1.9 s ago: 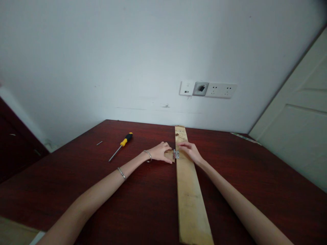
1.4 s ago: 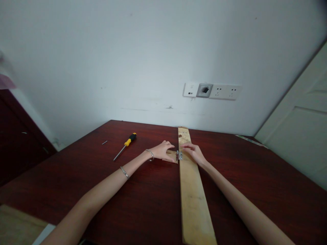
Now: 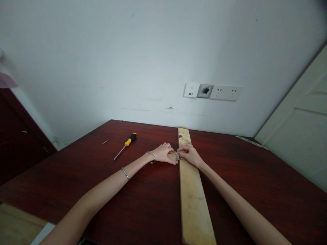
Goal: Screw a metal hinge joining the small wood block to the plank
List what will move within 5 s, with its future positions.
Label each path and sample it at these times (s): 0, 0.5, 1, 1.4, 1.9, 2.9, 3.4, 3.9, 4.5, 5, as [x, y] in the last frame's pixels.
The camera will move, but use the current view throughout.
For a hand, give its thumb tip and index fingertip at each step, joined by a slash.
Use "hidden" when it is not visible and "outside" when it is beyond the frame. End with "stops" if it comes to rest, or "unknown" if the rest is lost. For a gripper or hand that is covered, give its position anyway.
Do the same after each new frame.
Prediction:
small metal screw: [105, 142] [105, 142] [105, 142] [105, 142] [105, 142] [104, 143] [105, 142] [117, 133] [174, 139] [176, 143]
left hand: [175, 166]/[174, 154] [175, 166]/[174, 153] [175, 165]/[174, 152] [176, 165]/[175, 153] [175, 166]/[174, 153] [107, 141]/[106, 140] [103, 144]/[103, 144] [117, 135]/[117, 137] [172, 141]/[173, 142] [175, 144]/[175, 145]
right hand: [178, 153]/[176, 152] [178, 152]/[177, 153] [178, 152]/[177, 153] [179, 152]/[177, 149] [181, 149]/[179, 148] [182, 150]/[179, 149] [181, 150]/[179, 150] [182, 146]/[179, 146] [176, 141]/[173, 140] [176, 142]/[176, 144]

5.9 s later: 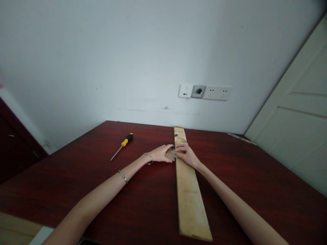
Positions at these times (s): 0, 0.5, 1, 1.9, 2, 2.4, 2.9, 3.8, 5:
left hand: [172, 163]/[174, 146] [172, 163]/[174, 145] [172, 162]/[174, 144] [171, 162]/[173, 144] [171, 162]/[173, 144] [170, 161]/[173, 144] [167, 161]/[172, 145] [168, 157]/[169, 141] [133, 139]/[129, 138]
right hand: [174, 153]/[174, 152] [174, 154]/[173, 154] [174, 155]/[173, 155] [182, 149]/[185, 148] [182, 149]/[184, 149] [182, 149]/[183, 148] [180, 149]/[180, 147] [180, 148]/[181, 147] [187, 140]/[186, 140]

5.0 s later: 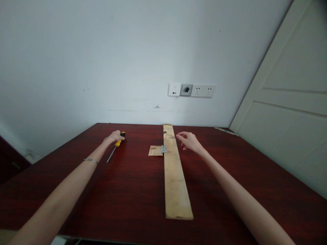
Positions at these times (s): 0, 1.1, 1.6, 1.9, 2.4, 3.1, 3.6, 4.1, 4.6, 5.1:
yellow and black screwdriver: [118, 144] [159, 126] [166, 120] [166, 121] [164, 123] [163, 125] stops
left hand: [125, 140]/[121, 138] [165, 120]/[164, 117] [159, 146]/[161, 138] [158, 157]/[160, 144] [157, 159]/[159, 147] stops
right hand: [177, 136]/[176, 136] [159, 115]/[162, 108] [169, 113]/[172, 103] [169, 114]/[172, 105] [167, 117]/[170, 107] [166, 119]/[168, 109] stops

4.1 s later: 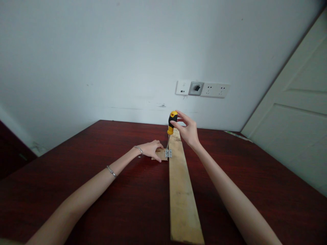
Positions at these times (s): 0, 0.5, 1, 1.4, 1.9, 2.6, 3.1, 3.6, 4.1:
right hand: [172, 122]/[175, 111] [172, 122]/[174, 111] [174, 122]/[175, 111] [173, 122]/[173, 109] [166, 121]/[165, 113] [168, 121]/[165, 112] [170, 123]/[167, 116] [165, 124]/[165, 117] [171, 122]/[164, 114]

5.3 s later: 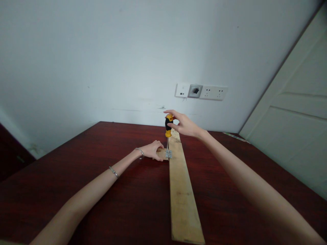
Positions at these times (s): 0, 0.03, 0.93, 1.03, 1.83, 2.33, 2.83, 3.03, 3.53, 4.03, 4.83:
right hand: [169, 125]/[164, 114] [168, 125]/[164, 115] [167, 127]/[166, 117] [168, 126]/[167, 118] [168, 127]/[164, 117] [169, 127]/[165, 116] [172, 126]/[168, 114] [169, 128]/[168, 117] [171, 128]/[169, 116] [171, 127]/[168, 116] [171, 131]/[167, 115]

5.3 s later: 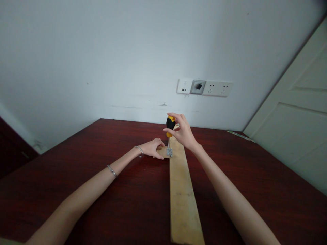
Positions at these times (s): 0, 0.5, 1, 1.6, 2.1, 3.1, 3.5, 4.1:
right hand: [166, 130]/[167, 115] [166, 129]/[168, 114] [170, 125]/[172, 110] [170, 126]/[173, 109] [171, 126]/[172, 109] [170, 126]/[171, 110] [170, 126]/[171, 111] [173, 127]/[173, 111]

